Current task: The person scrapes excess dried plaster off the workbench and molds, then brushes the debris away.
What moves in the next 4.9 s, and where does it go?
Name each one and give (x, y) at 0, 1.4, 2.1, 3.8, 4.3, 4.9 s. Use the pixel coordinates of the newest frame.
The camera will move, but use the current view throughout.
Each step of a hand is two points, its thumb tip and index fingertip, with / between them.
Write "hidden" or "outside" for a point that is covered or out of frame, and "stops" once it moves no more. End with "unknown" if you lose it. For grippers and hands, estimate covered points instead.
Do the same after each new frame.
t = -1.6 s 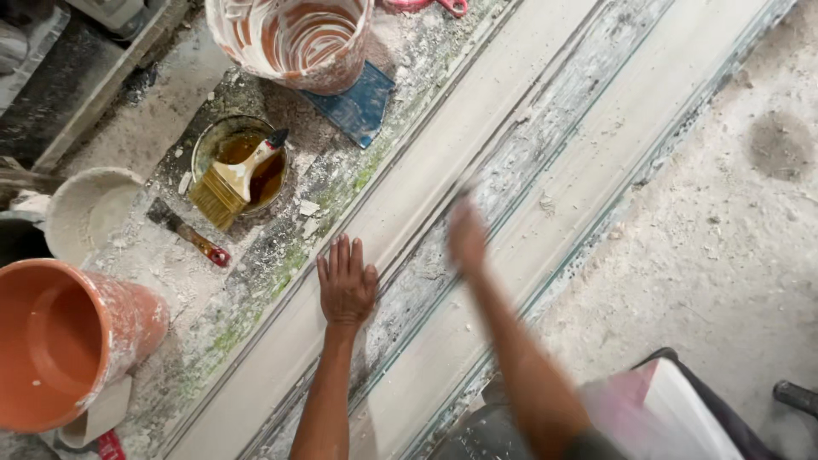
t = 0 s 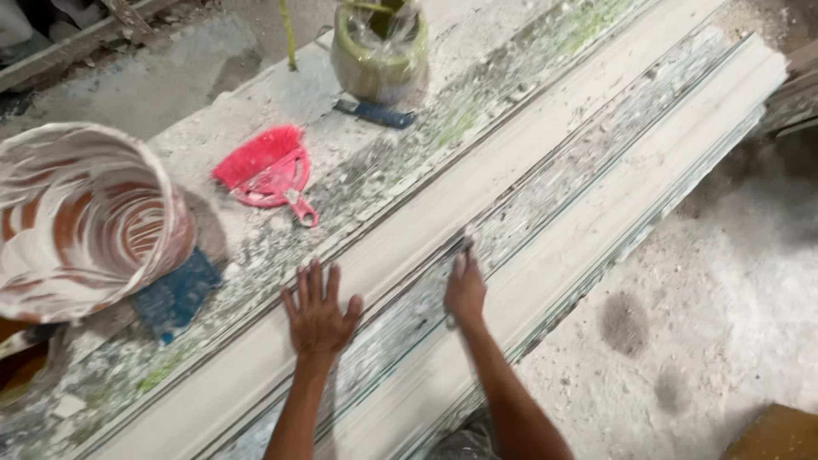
metal putty scraper: (465, 248) (688, 52) outside hidden hidden (634, 79)
left hand: (355, 294)/(333, 263) (508, 151)/(468, 140) (461, 166)/(435, 149) unknown
right hand: (467, 253)/(475, 239) (677, 54)/(681, 52) outside unknown

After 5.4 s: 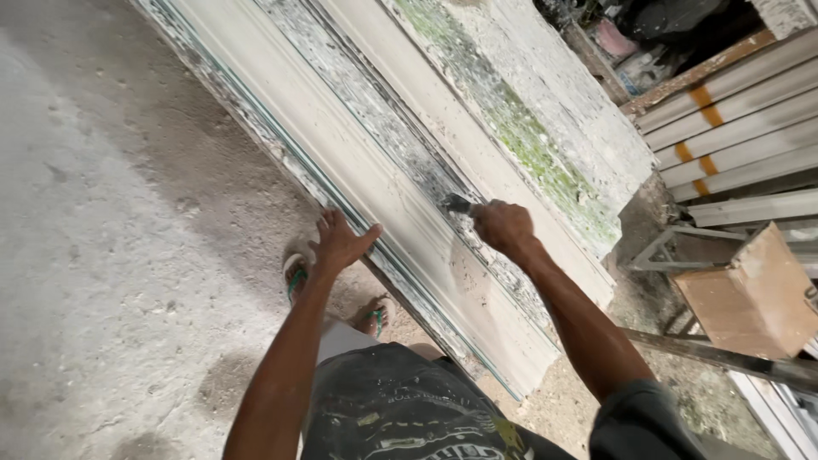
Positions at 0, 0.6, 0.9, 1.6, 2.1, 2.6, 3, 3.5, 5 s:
metal putty scraper: (464, 207) (583, 327) (502, 265) (473, 201) (579, 324) (597, 340) (586, 354) (610, 325) (633, 312)
left hand: (383, 220)/(337, 210) (386, 236)/(337, 209) (383, 234)/(334, 213) (376, 225)/(332, 216) (375, 238)/(336, 216) (376, 239)/(334, 219) (378, 240)/(333, 219) (359, 222)/(331, 219) (419, 95)/(390, 77)
right hand: (482, 225)/(477, 218) (596, 363)/(603, 359) (514, 286)/(511, 275) (486, 222)/(489, 226) (594, 322)/(603, 336) (608, 351)/(608, 353) (607, 372)/(606, 374) (606, 338)/(608, 331) (634, 330)/(633, 313)

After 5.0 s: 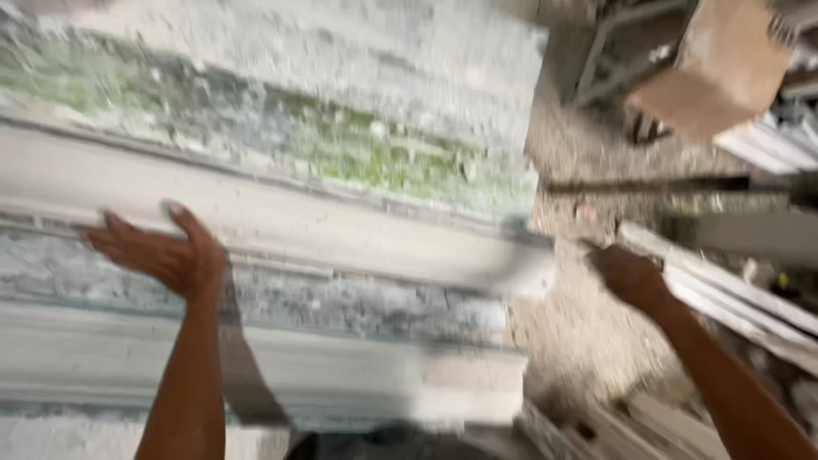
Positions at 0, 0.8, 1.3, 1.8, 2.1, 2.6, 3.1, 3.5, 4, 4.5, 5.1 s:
metal putty scraper: (591, 249) (151, 156) (43, 125) (197, 156) outside outside outside outside outside outside outside
left hand: (174, 212)/(113, 220) (197, 213)/(122, 221) (174, 223)/(121, 221) outside outside outside outside outside outside outside outside
right hand: (598, 272)/(591, 249) (201, 161)/(180, 163) (74, 129)/(96, 129) (221, 153)/(176, 143) outside outside outside outside outside outside outside

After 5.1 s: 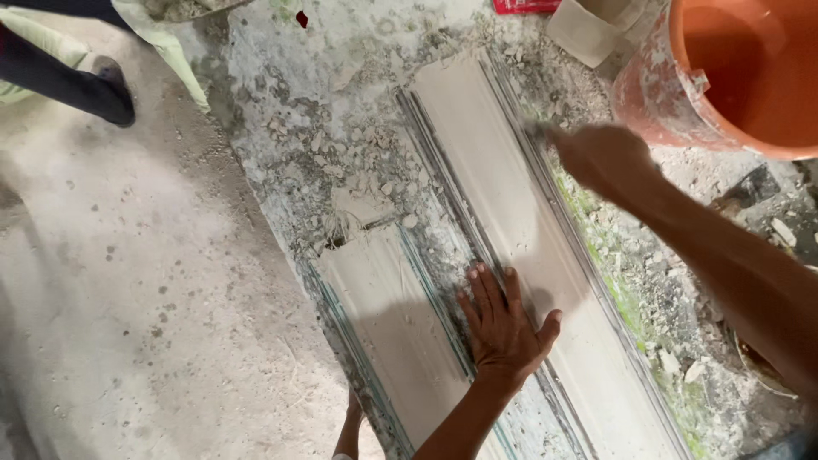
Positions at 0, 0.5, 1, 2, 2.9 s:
metal putty scraper: (542, 132) (613, 240) (538, 105) (346, 225) (206, 30)
left hand: (558, 313)/(509, 267) (554, 307)/(503, 263) (559, 319)/(498, 264) (218, 163)/(213, 174) (174, 13)/(178, 3)
right hand: (564, 153)/(573, 155) (615, 251)/(613, 233) (533, 121)/(541, 108) (332, 256)/(359, 229) (198, 38)/(220, 63)

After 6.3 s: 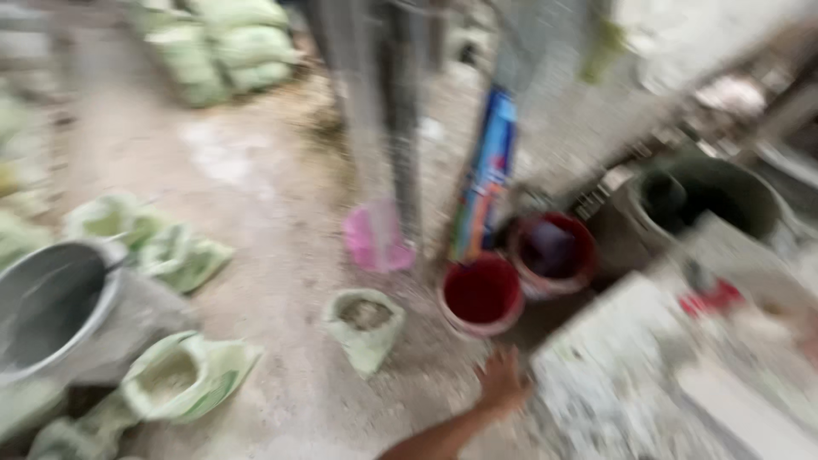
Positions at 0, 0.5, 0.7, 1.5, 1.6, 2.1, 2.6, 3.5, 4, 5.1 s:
left hand: (526, 375)/(511, 345) (618, 445)/(626, 435) outside outside outside outside outside outside outside outside

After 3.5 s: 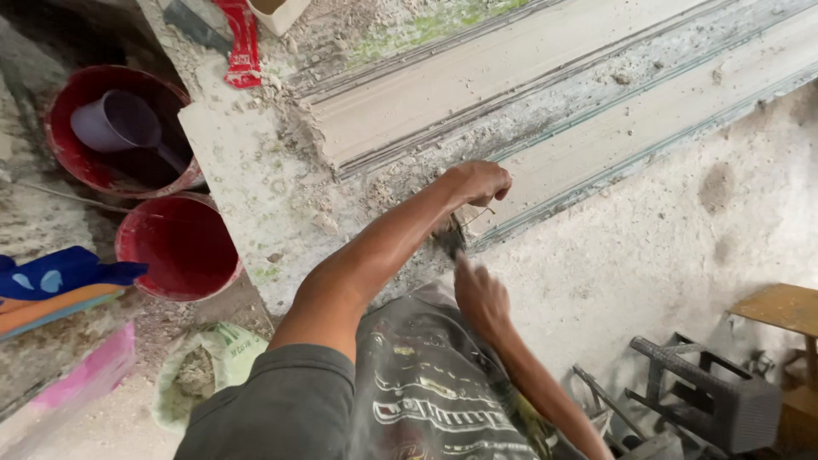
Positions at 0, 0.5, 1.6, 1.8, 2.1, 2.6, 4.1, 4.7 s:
metal putty scraper: (454, 240) hidden (432, 265) (399, 223) (429, 288) (403, 279) (275, 310) (247, 332)
left hand: (480, 202)/(489, 202) (467, 204)/(480, 199) (455, 206)/(470, 200) (442, 186)/(460, 173) (343, 179)/(351, 163) (323, 209)/(325, 194) (220, 304)/(237, 291) (248, 321)/(269, 304)
right hand: (454, 274)/(456, 259) (437, 229)/(438, 224) (433, 293)/(430, 271) (405, 259)/(399, 238) (433, 312)/(429, 290) (417, 312)/(412, 290) (299, 311)/(320, 315) (292, 326)/(283, 315)

